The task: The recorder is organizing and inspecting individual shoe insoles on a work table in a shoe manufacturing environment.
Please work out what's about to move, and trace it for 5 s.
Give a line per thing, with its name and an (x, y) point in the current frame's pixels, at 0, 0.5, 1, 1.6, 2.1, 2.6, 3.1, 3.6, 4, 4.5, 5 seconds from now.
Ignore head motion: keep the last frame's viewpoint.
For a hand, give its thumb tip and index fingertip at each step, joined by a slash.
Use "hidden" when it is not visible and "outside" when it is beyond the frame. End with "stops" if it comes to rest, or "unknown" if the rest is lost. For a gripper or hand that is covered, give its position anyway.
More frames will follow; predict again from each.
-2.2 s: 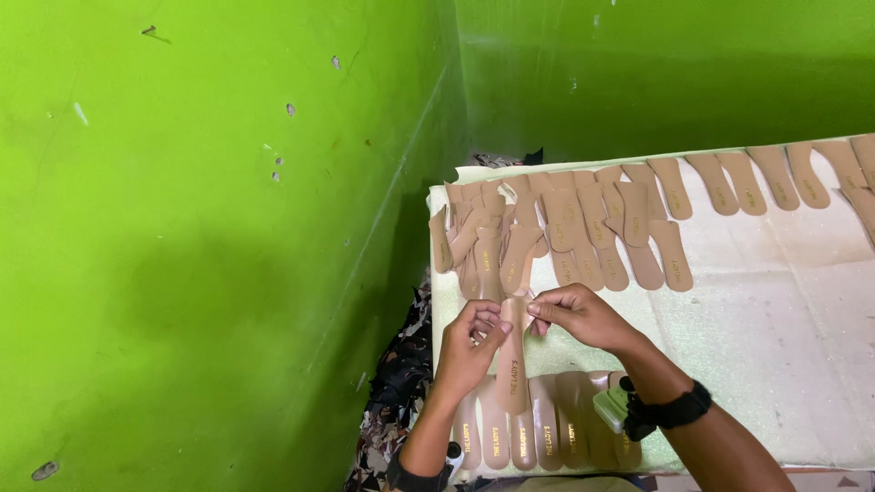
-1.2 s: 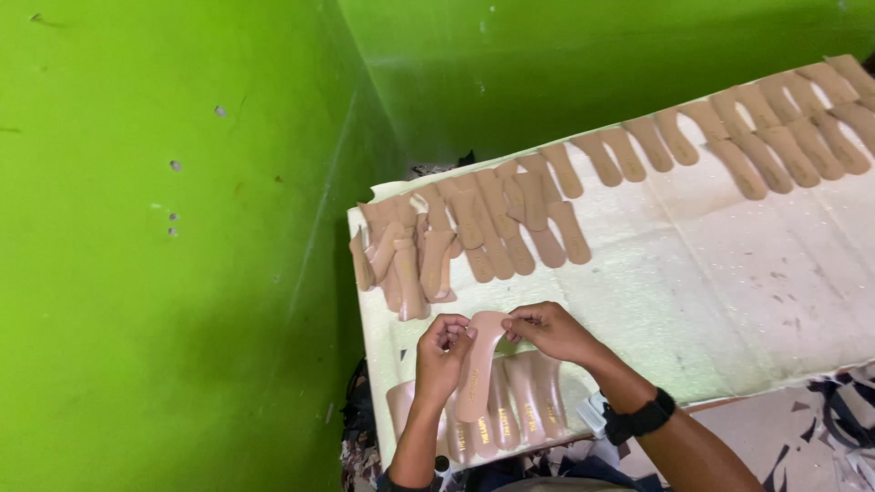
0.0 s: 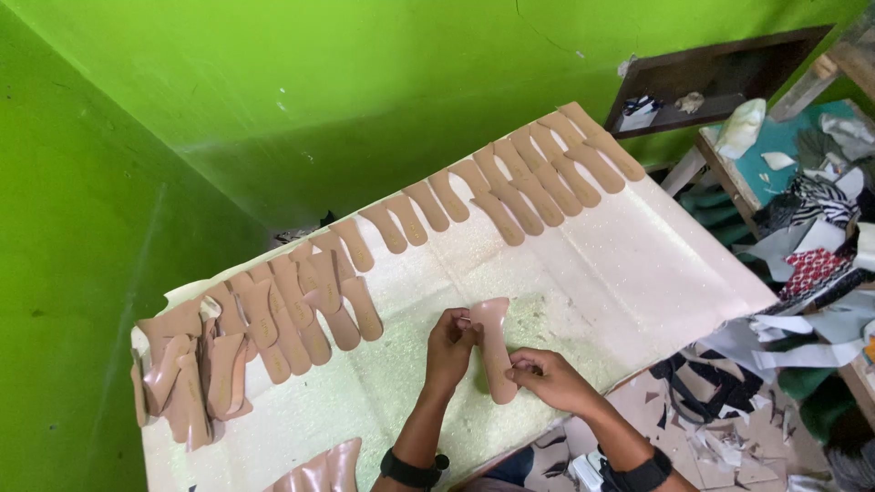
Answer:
tan insole with gold lettering: (495, 350) (488, 280) (481, 247) (475, 225) (474, 218) (475, 213) (476, 215) (477, 215) (473, 201) stops
left hand: (477, 326)/(475, 316) (468, 265)/(463, 260) (461, 237)/(455, 234) (457, 219)/(450, 218) (456, 212)/(451, 212) (459, 205)/(454, 205) (457, 208)/(453, 207) (457, 207)/(453, 206) (457, 210)/(452, 208) (383, 318)/(381, 315) (314, 480)/(311, 472)
right hand: (508, 373)/(505, 374) (517, 304)/(512, 296) (501, 270)/(499, 261) (497, 246)/(490, 237) (492, 238)/(487, 233) (491, 238)/(489, 231) (493, 243)/(492, 235) (498, 248)/(491, 232) (509, 254)/(501, 241) (530, 245)/(522, 240) (465, 309)/(455, 304)

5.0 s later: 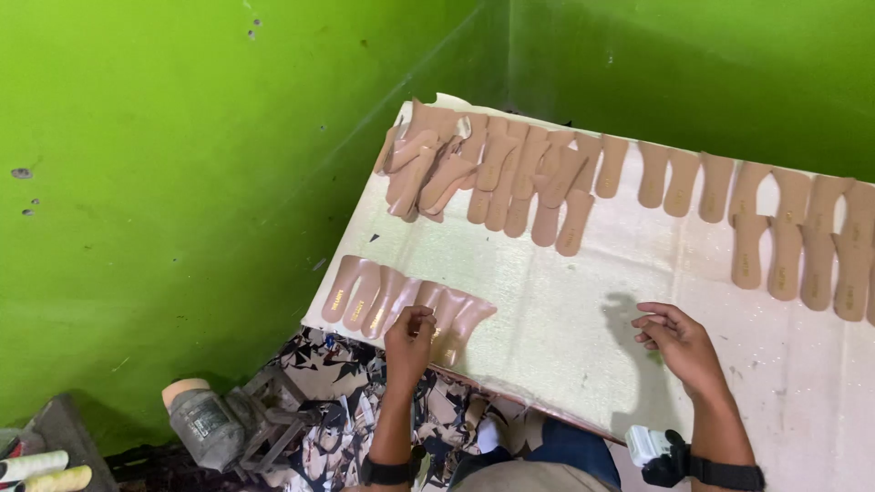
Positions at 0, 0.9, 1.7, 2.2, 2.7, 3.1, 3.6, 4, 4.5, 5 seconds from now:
tan insole with gold lettering: (410, 182) (410, 182) (410, 182) (410, 182) (410, 182) (400, 195) (395, 188) (386, 176) (391, 207) (438, 234)
curled tan insole: (386, 150) (386, 150) (379, 138) (363, 137) (375, 171) (379, 182) (382, 195) stops
left hand: (429, 321)/(429, 315) (342, 223)/(346, 220) (373, 160)/(364, 148) (359, 161)/(354, 157) (375, 198)/(371, 184) (390, 205)/(381, 191) (379, 195)/(373, 194) (378, 188)/(373, 188) (397, 204)/(397, 198) (428, 242)/(428, 236)
right hand: (647, 323)/(638, 309) (485, 227)/(480, 219) (436, 207)/(433, 201) (431, 199)/(430, 195) (410, 181)/(410, 179) (420, 177)/(427, 172) (420, 175)/(427, 177) (398, 163)/(396, 158) (405, 187)/(405, 188) (456, 256)/(453, 248)

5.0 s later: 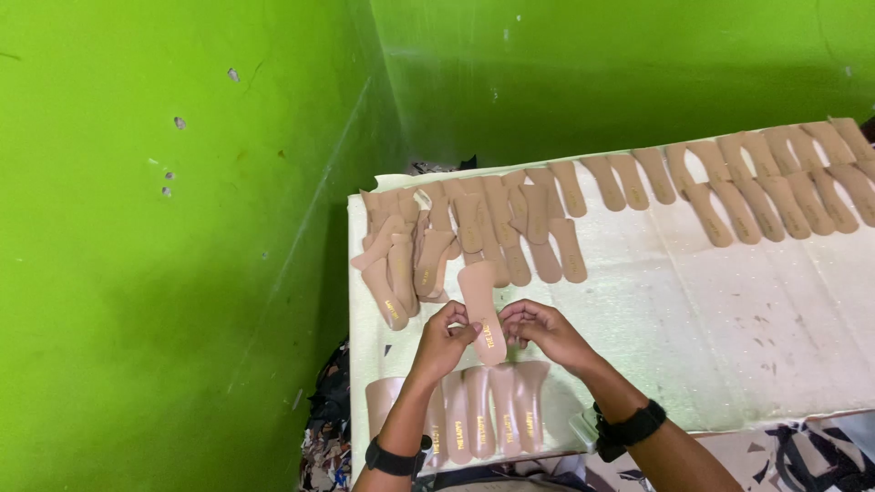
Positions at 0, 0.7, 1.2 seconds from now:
tan insole with gold lettering: (483, 313) (816, 409) outside
left hand: (479, 325)/(474, 320) (707, 398)/(698, 393) (730, 328)/(725, 329)
right hand: (514, 326)/(503, 320) (726, 424)/(716, 421) (772, 400)/(764, 403)

